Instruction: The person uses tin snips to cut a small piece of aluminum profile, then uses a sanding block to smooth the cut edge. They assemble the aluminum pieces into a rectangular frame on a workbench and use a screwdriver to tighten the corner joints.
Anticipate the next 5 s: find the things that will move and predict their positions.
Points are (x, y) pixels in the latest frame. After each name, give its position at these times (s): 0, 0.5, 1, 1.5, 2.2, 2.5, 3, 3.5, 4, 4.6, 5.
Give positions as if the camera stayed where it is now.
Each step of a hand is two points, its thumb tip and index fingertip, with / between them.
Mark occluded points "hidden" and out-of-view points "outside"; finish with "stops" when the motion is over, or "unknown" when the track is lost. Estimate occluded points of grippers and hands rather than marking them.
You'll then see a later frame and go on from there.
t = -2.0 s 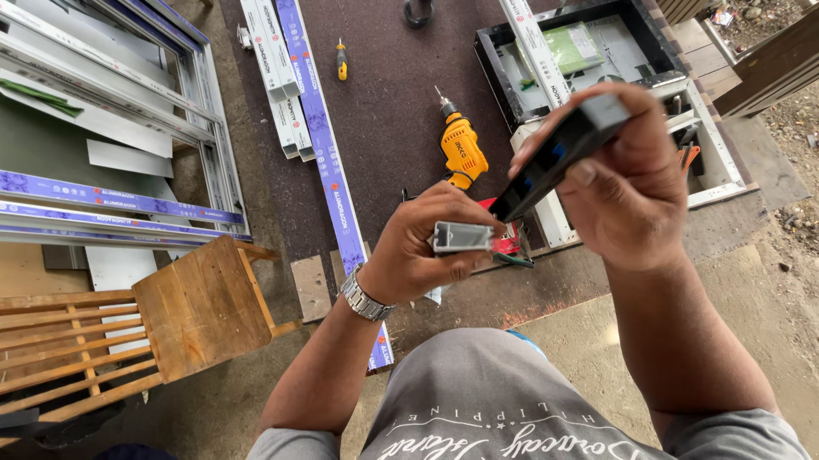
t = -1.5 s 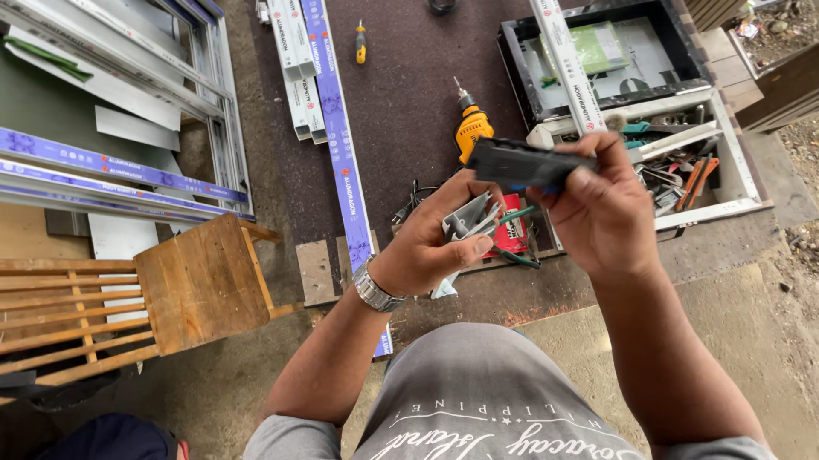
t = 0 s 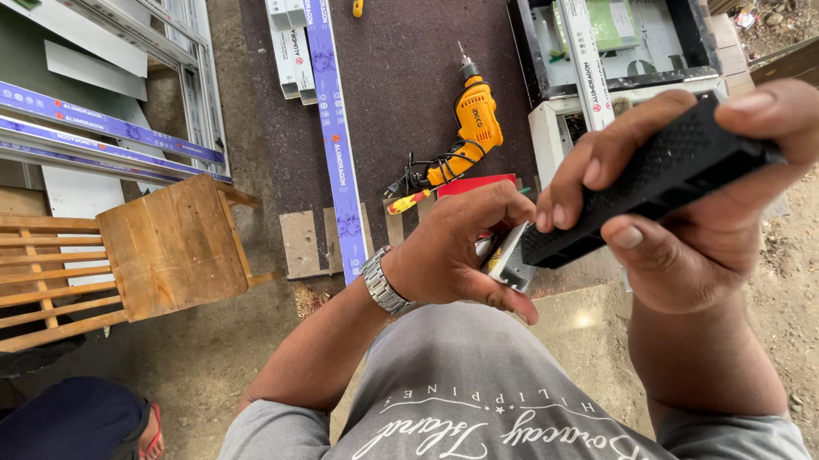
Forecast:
short white aluminum profile: (508, 256) (511, 255) (501, 236) (496, 242) (566, 234) (570, 278) (534, 323) (531, 312) (541, 299) stops
black plastic block insert: (646, 179) (603, 217) (533, 228) (509, 244) hidden hidden hidden hidden hidden hidden hidden
long white aluminum profile: (590, 77) (590, 77) (590, 77) (590, 77) (590, 77) (590, 77) (590, 77) (590, 77) (671, 252) (607, 259) (615, 260)
left hand: (524, 325)/(531, 233) (534, 319)/(536, 222) (520, 302)/(519, 214) (516, 294)/(510, 210) (543, 260)/(546, 238) (569, 289)/(542, 280) (538, 320)/(526, 318) (548, 309)/(514, 312) (566, 321)/(532, 292) stops
right hand: (597, 211)/(724, 96) (543, 257)/(618, 187) (554, 281)/(538, 209) (512, 262)/(502, 222) (663, 221)/(694, 207) (613, 277)/(622, 274) (598, 316)/(581, 312) (614, 316)/(599, 295) (645, 266)/(617, 247) (610, 297)/(594, 283) (644, 287)/(622, 259)

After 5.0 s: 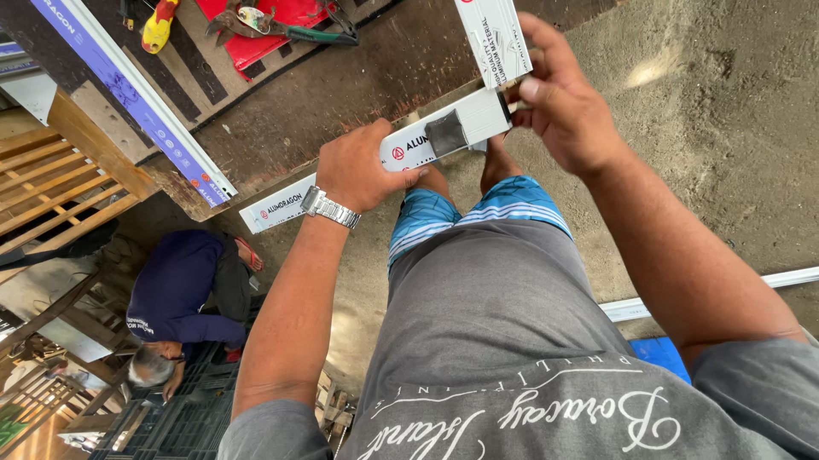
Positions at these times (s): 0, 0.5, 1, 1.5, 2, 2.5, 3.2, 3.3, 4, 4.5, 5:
short white aluminum profile: (386, 158) (375, 148) (369, 139) (365, 127) (346, 136) (349, 135) (359, 118) (359, 118) (350, 124) (336, 141) (335, 142)
long purple-wrapped aluminum profile: (131, 102) (131, 102) (131, 102) (131, 102) (131, 102) (131, 102) (217, 159) (218, 158) (221, 158) (215, 170) (211, 173)
long white aluminum profile: (494, 41) (485, 43) (486, 53) (456, 32) (376, 105) stops
left hand: (429, 174)/(389, 147) (419, 164)/(376, 142) (415, 154)/(369, 137) (405, 137)/(361, 108) (409, 142)/(372, 103) (327, 170)/(297, 137) (251, 174)/(210, 176) (250, 174)/(209, 177) (247, 172)/(217, 171) (221, 178)/(207, 164) (212, 183)/(207, 166)
right hand: (529, 88)/(517, 26) (515, 47)/(509, 0) (505, 76)/(506, 13) (479, 79)/(487, 1) (431, 127)/(355, 63) (424, 138)/(386, 83) (391, 131)/(362, 88) (390, 132)/(362, 88) (346, 160)/(290, 110) (337, 183)/(298, 143) (337, 181)/(300, 143)

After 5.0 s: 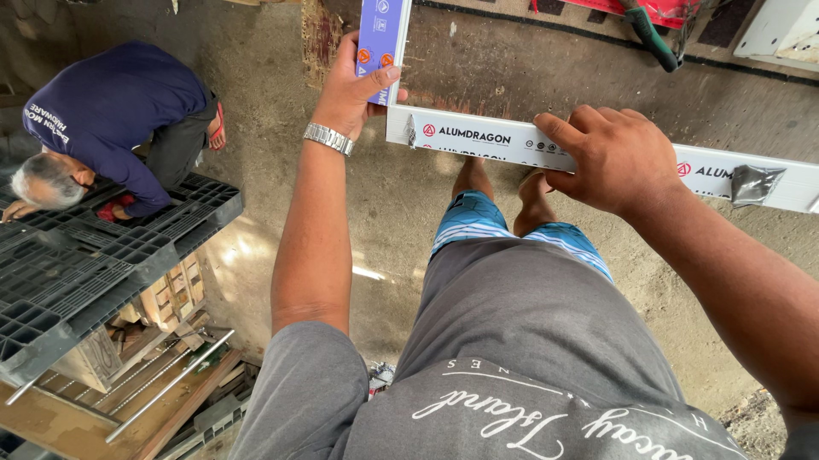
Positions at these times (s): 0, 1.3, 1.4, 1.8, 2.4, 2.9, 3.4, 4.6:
short white aluminum profile: (595, 152) (585, 125) (590, 126) (615, 129) (608, 143) (600, 147) (583, 131) (576, 125)
long purple-wrapped aluminum profile: (381, 49) outside outside outside outside outside stops
left hand: (398, 68)/(380, 37) (399, 71)/(387, 45) (406, 76)/(391, 47) (424, 120)/(374, 17) (418, 108)/(381, 17) (502, 150)/(544, 86) (505, 132)/(542, 90) (696, 212)/(760, 142)
right hand: (548, 180)/(548, 120) (568, 148)/(568, 86) (568, 146)/(570, 84) (572, 141)/(564, 79) (556, 150)/(560, 94) (555, 153)/(581, 106) outside outside

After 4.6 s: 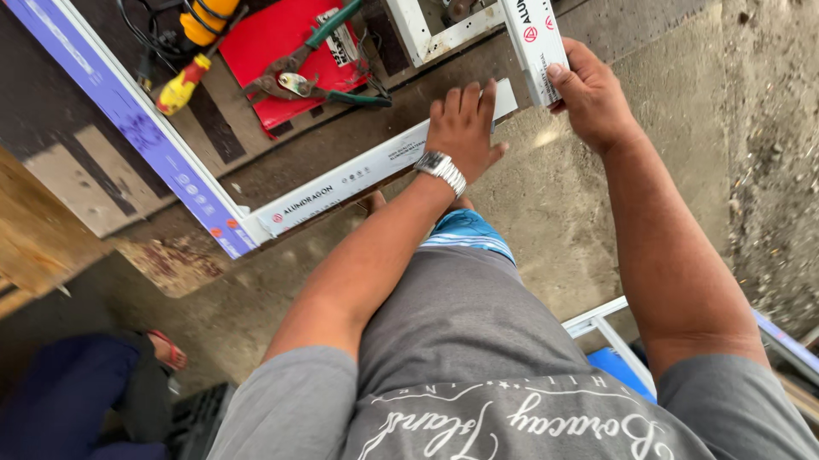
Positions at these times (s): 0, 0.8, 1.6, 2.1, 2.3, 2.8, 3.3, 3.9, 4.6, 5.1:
short white aluminum profile: (384, 161) (383, 173) (383, 172) (371, 159) (371, 162) (380, 156) (395, 175) (395, 175) (432, 122) (433, 116)
long white aluminum profile: (535, 49) (531, 34) (521, 33) (512, 33) (510, 31) (509, 18) (515, 18) outside outside (527, 3)
yellow and red screwdriver: (186, 82) (186, 82) (186, 82) (186, 82) (186, 82) (186, 82) (219, 75) (385, 132) outside (674, 0)
left hand: (501, 150)/(486, 85) (517, 147)/(505, 94) (518, 150)/(507, 99) (504, 127)/(487, 73) (504, 129)/(489, 74) (507, 119)/(484, 63) (231, 91)/(202, 63) (398, 130)/(388, 128) (571, 12)/(515, 21) (545, 22)/(503, 32)
right hand: (552, 64)/(541, 46) (541, 64)/(538, 50) (532, 64)/(532, 49) (526, 78)/(530, 60) (522, 78)/(528, 59) (520, 77)/(530, 58) (556, 55)/(544, 56) (579, 68)/(561, 25) (699, 6)/outside (691, 14)/outside

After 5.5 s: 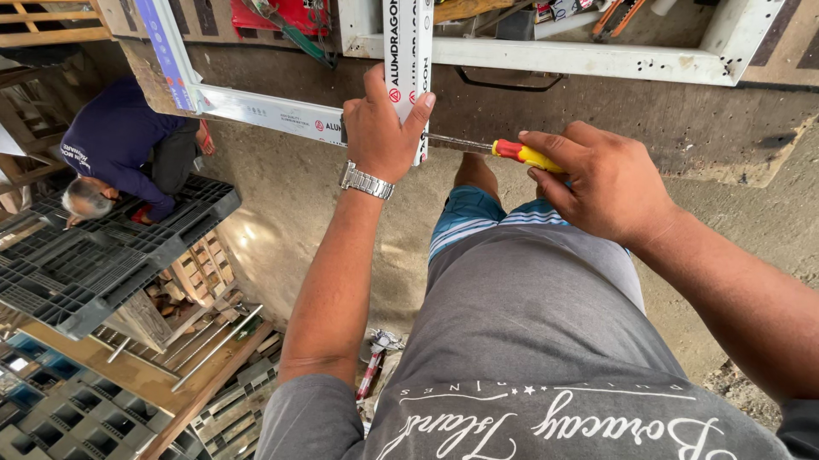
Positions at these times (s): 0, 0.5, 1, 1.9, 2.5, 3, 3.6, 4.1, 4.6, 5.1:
short white aluminum profile: (294, 118) (296, 118) (290, 118) (287, 121) (271, 122) (271, 122) (266, 121) (261, 120) (259, 122) (258, 134)
long white aluminum profile: (407, 70) (415, 70) (415, 77) (412, 84) (398, 80) (398, 80) (400, 58) (396, 39) outside outside
yellow and red screwdriver: (514, 151) (507, 151) (511, 150) (497, 150) (502, 148) (501, 150) (495, 149) stops
left hand: (432, 96)/(395, 73) (439, 102)/(400, 85) (439, 102)/(402, 88) (439, 104)/(401, 87) (432, 271)/(431, 270) (411, 218)/(408, 210) (434, 139)/(377, 101) (427, 144)/(374, 99) (423, 145)/(373, 98) (429, 145)/(381, 109)
right hand: (533, 174)/(522, 136) (529, 174)/(521, 138) (536, 169)/(541, 136) (534, 147)/(542, 137) (528, 164)/(541, 133) (535, 166)/(539, 134) (531, 147)/(533, 136) (526, 158)/(531, 133) (526, 156)/(532, 127) (538, 137)/(535, 129)

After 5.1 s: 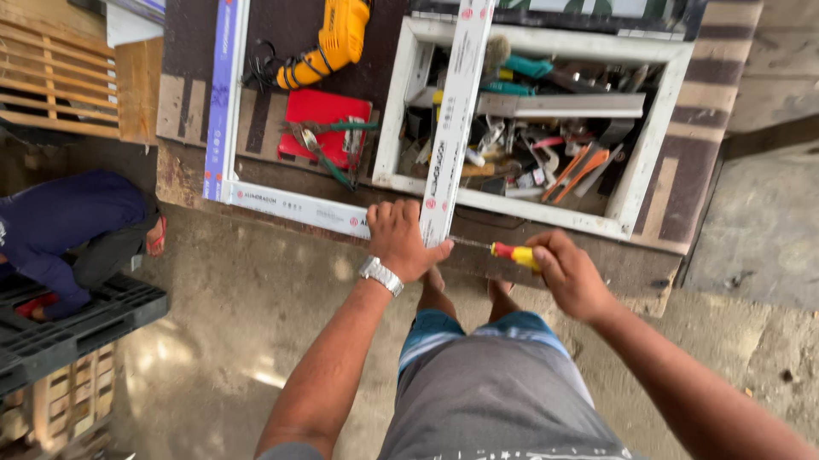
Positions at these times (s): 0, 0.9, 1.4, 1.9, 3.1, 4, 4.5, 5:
short white aluminum profile: (320, 213) (344, 210) (353, 205) (352, 199) (398, 183) (396, 186) (383, 185) (374, 184)
long white aluminum profile: (456, 121) (456, 192) (457, 199) (455, 195) (485, 173) (489, 181) (477, 183) (469, 185)
yellow and red screwdriver: (508, 252) (527, 254) (525, 257) (527, 249) (564, 261) (541, 257) (521, 268) (516, 260)
left hand: (450, 247)/(416, 214) (456, 250)/(429, 207) (454, 248)/(430, 209) (454, 246)/(428, 204) (472, 244)/(429, 203) (471, 251)/(436, 206) (463, 248)/(430, 207) (459, 250)/(430, 209)
right hand: (535, 253)/(531, 247) (547, 274)/(545, 249) (542, 274)/(543, 252) (540, 260)/(538, 251) (572, 281)/(579, 258) (559, 281)/(553, 255) (535, 280)/(529, 267) (528, 281)/(531, 254)

